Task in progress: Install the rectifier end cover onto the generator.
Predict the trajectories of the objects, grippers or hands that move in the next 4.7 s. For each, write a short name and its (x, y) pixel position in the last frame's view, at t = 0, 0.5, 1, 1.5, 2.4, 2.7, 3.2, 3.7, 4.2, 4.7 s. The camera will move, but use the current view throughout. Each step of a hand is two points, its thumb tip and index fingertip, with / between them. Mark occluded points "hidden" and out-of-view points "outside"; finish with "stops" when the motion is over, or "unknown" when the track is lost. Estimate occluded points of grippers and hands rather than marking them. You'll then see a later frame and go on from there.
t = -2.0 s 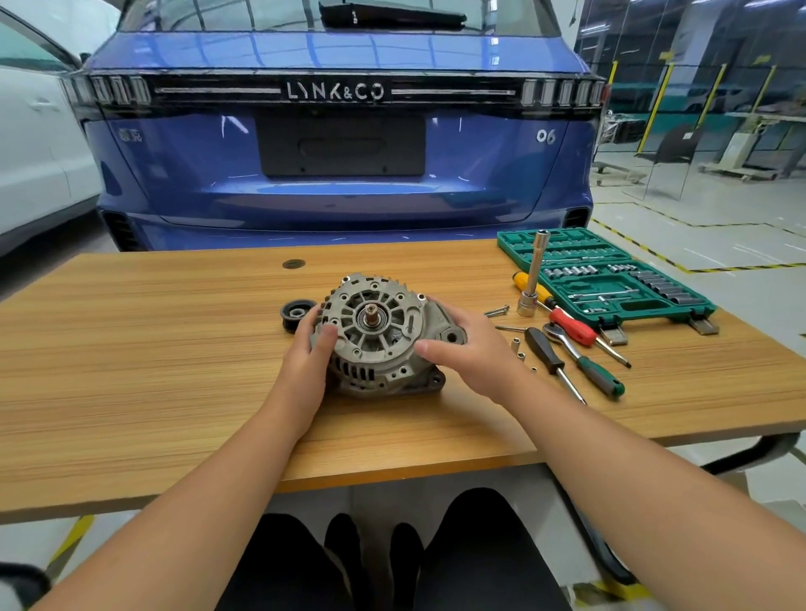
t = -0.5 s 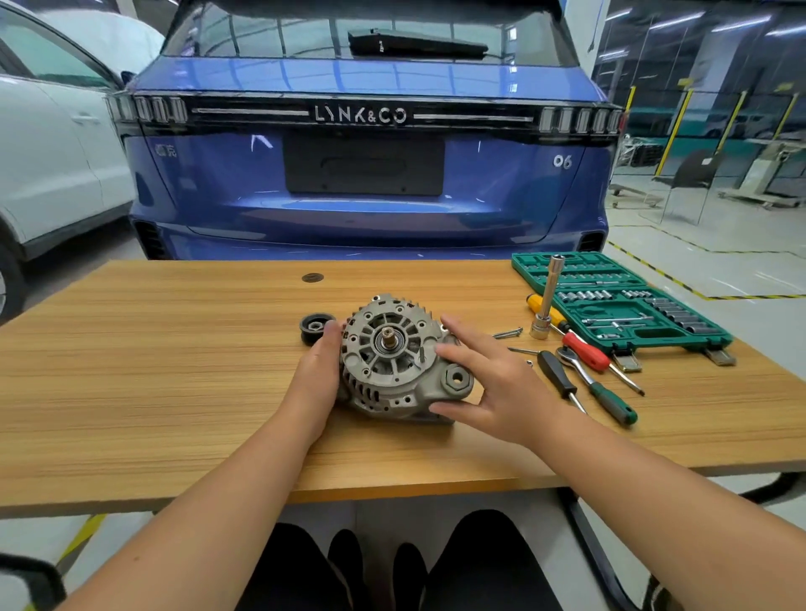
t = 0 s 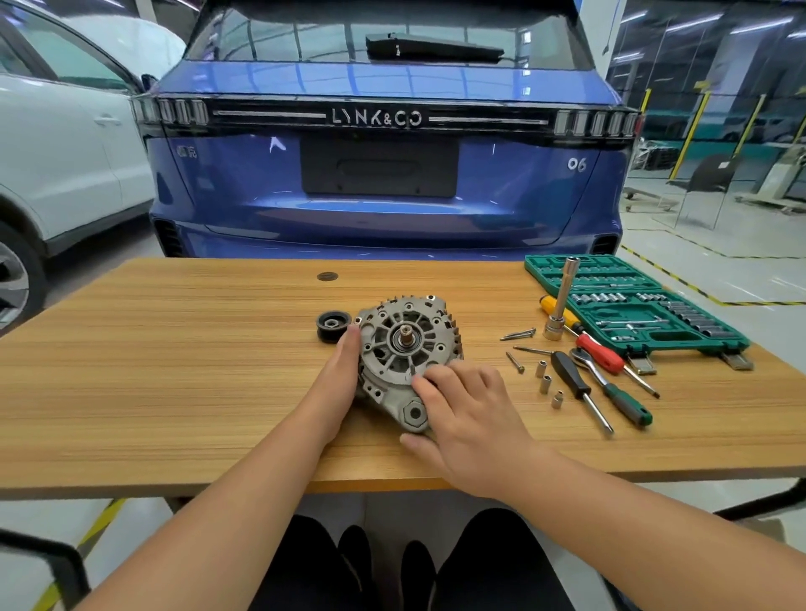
left hand: (354, 316)/(374, 323) (330, 325)/(375, 332) (352, 352)/(374, 351) (385, 390)/(377, 352) (400, 417)/(355, 331) (392, 409)/(385, 357) (401, 415)/(397, 360) (375, 354)/(382, 348) (372, 363)/(377, 315) (364, 401)/(372, 304)
right hand: (405, 430)/(425, 373) (321, 382)/(374, 379) (432, 311)/(444, 308) (431, 306)/(428, 315) (444, 300)/(425, 317) (451, 309)/(430, 323) (432, 316)/(441, 313) (425, 315)/(415, 342) (424, 329)/(433, 310) (422, 387)/(415, 313)

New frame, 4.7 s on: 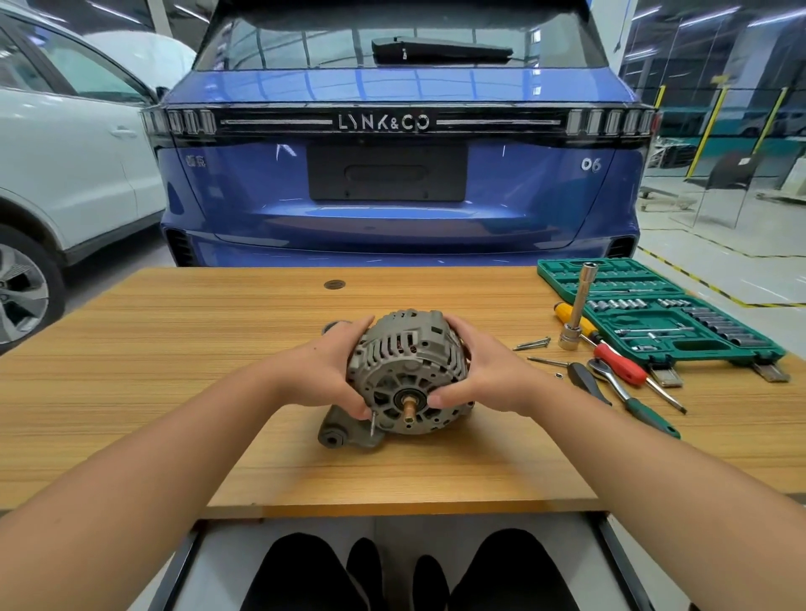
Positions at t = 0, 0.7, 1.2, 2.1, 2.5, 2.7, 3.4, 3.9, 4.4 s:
gray metal generator: (405, 375) (415, 377) (410, 390) (401, 382) (407, 372) (400, 371) (426, 367) stops
left hand: (369, 420)/(378, 316) (382, 420)/(406, 318) (374, 417)/(413, 324) (396, 320)/(368, 324) (385, 348)/(390, 318) (367, 353)/(375, 323) (395, 342)/(399, 315) (391, 352)/(394, 350) (386, 348)/(394, 350)
right hand: (431, 405)/(422, 326) (431, 434)/(440, 330) (410, 445)/(461, 356) (393, 444)/(423, 369) (445, 338)/(473, 312) (413, 342)/(414, 355) (465, 344)/(441, 346) (454, 348)/(435, 351) (473, 341)/(458, 348)

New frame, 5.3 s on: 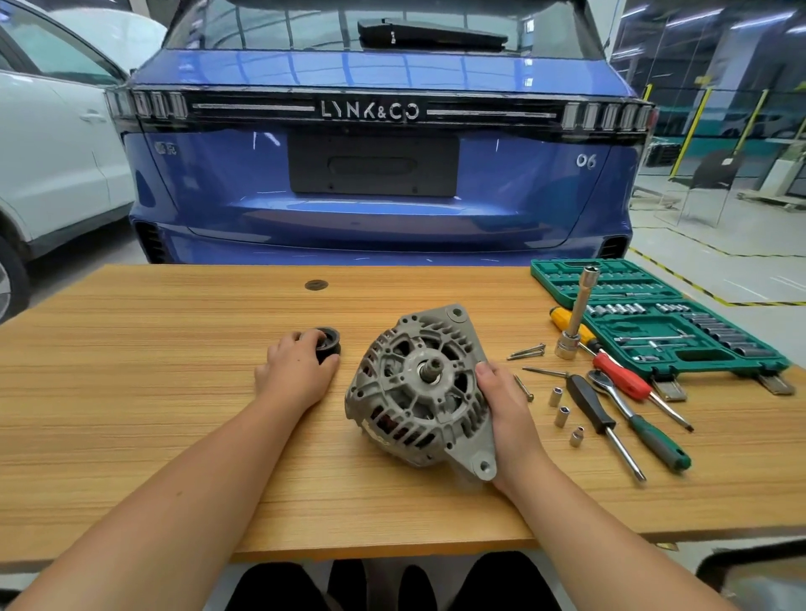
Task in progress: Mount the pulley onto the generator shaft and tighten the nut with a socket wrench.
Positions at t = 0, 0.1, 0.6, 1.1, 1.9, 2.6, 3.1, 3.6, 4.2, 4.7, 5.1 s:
gray metal generator: (421, 388) (413, 391) (421, 397) (420, 397) (424, 436) (424, 436) (424, 436) (424, 436) (418, 410) stops
black pulley: (324, 343) (324, 343) (321, 350) (303, 355) (433, 375) (428, 336) (423, 369) (423, 368) (414, 365) (421, 363) (422, 363)
left hand: (337, 351)/(317, 331) (335, 351)/(317, 332) (335, 355)/(316, 343) (327, 354)/(306, 355) (433, 380)/(460, 308) (455, 368)/(430, 289) (449, 400)/(423, 321) (428, 370)/(384, 311) (388, 352)/(401, 368) (399, 354)/(408, 373) (394, 360)/(404, 373)
right hand: (470, 364)/(461, 367) (469, 371)/(455, 363) (475, 402)/(464, 391) (490, 382)/(468, 388) (453, 287)/(404, 304) (436, 324)/(437, 329) (440, 348)/(424, 351) (479, 314)/(470, 333) (462, 372)/(468, 416) (467, 325)/(500, 313) (412, 368)/(437, 335)

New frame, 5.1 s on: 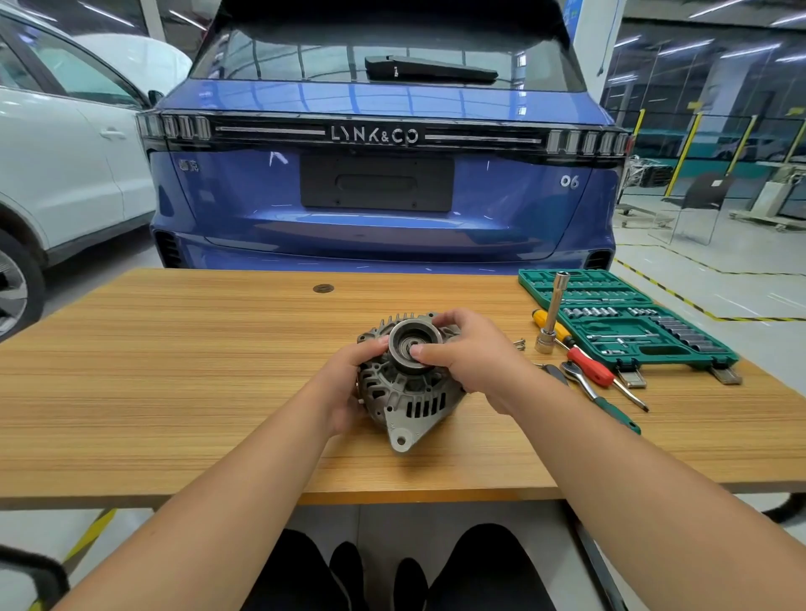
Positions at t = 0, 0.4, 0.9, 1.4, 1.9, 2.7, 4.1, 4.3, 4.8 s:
steel hex nut: hidden hidden (429, 321) hidden hidden (413, 343) (415, 346) (409, 339) (405, 338)
left hand: (391, 343)/(400, 356) (396, 353)/(387, 350) (398, 369)/(371, 348) (395, 369)/(372, 348) (394, 368)/(370, 347) (394, 367)/(370, 347) (393, 363)/(369, 347) (388, 356)/(368, 343) (383, 357)/(369, 339)
right hand: (405, 346)/(427, 322) (459, 326)/(453, 297) (423, 327)/(407, 304) (420, 343)/(413, 343) (424, 341)/(413, 335) (411, 326)/(410, 331) (400, 340)/(425, 341) (398, 331)/(422, 335) (534, 309)/(546, 303)

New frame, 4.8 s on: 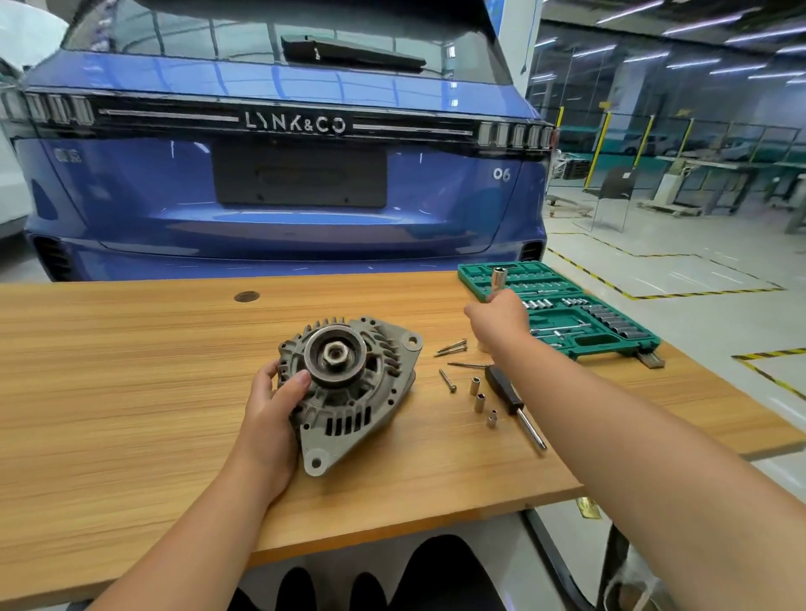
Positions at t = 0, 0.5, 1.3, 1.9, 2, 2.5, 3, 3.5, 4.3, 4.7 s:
chrome socket wrench with extension: (494, 300) (482, 305) hidden hidden hidden (116, 423) (161, 428) (176, 431) (201, 453) hidden
left hand: (308, 378)/(294, 356) (308, 378)/(295, 360) (316, 377)/(287, 360) (315, 375)/(292, 361) (313, 376)/(290, 360) (303, 368)/(285, 353) (347, 347)/(353, 336) (352, 344)/(361, 329) (355, 344)/(361, 329) (357, 352)/(362, 336)
right hand: (472, 308)/(485, 301) (480, 288)/(480, 285) (304, 293)/(299, 276) (297, 296)/(299, 283) (289, 301)/(307, 282) (289, 290)/(360, 282) (321, 280)/(322, 276) (320, 277)/(331, 274) (308, 286)/(340, 251) (297, 288)/(346, 280)

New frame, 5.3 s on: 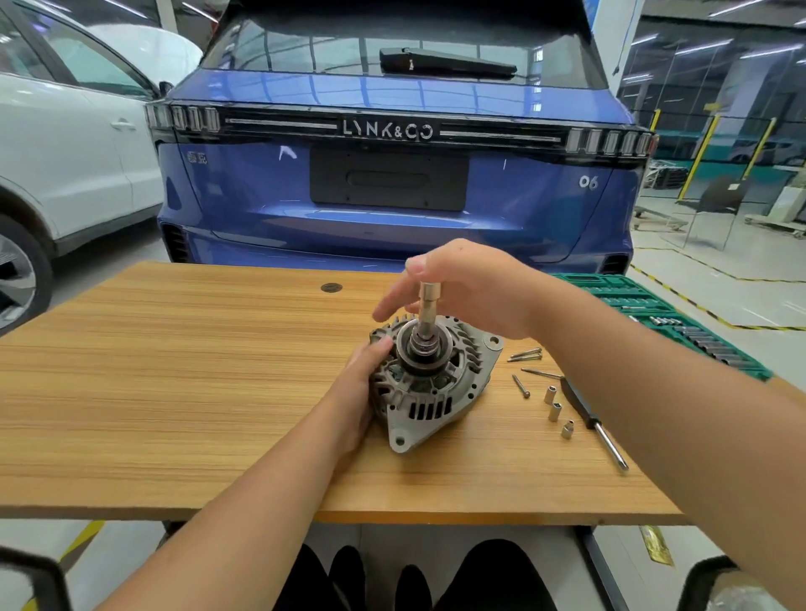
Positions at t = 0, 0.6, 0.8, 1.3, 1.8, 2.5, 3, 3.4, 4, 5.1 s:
gray metal generator: (429, 375) (422, 385) (423, 382) (427, 384) (415, 386) (430, 385) (413, 383) (433, 382) (419, 383) (430, 379)
chrome socket wrench with extension: (427, 315) (441, 300) (425, 312) (425, 310) (446, 293) (440, 313) (436, 284) (439, 306) (440, 308) (503, 264)
left hand: (397, 337)/(400, 342) (399, 349)/(396, 349) (397, 345)/(395, 348) (393, 343)/(392, 345) (392, 337)/(385, 341) (395, 340)/(385, 343) (394, 342)/(399, 349) (397, 345)/(404, 346) (395, 339)/(382, 345) (388, 340)/(381, 345)
right hand: (404, 270)/(378, 314) (431, 258)/(436, 316) (409, 271)/(414, 318) (399, 284)/(426, 308) (451, 262)/(434, 316) (433, 266)/(449, 309) (430, 252)/(428, 310) (414, 274)/(416, 327) (441, 259)/(441, 316) (515, 194)/(511, 252)

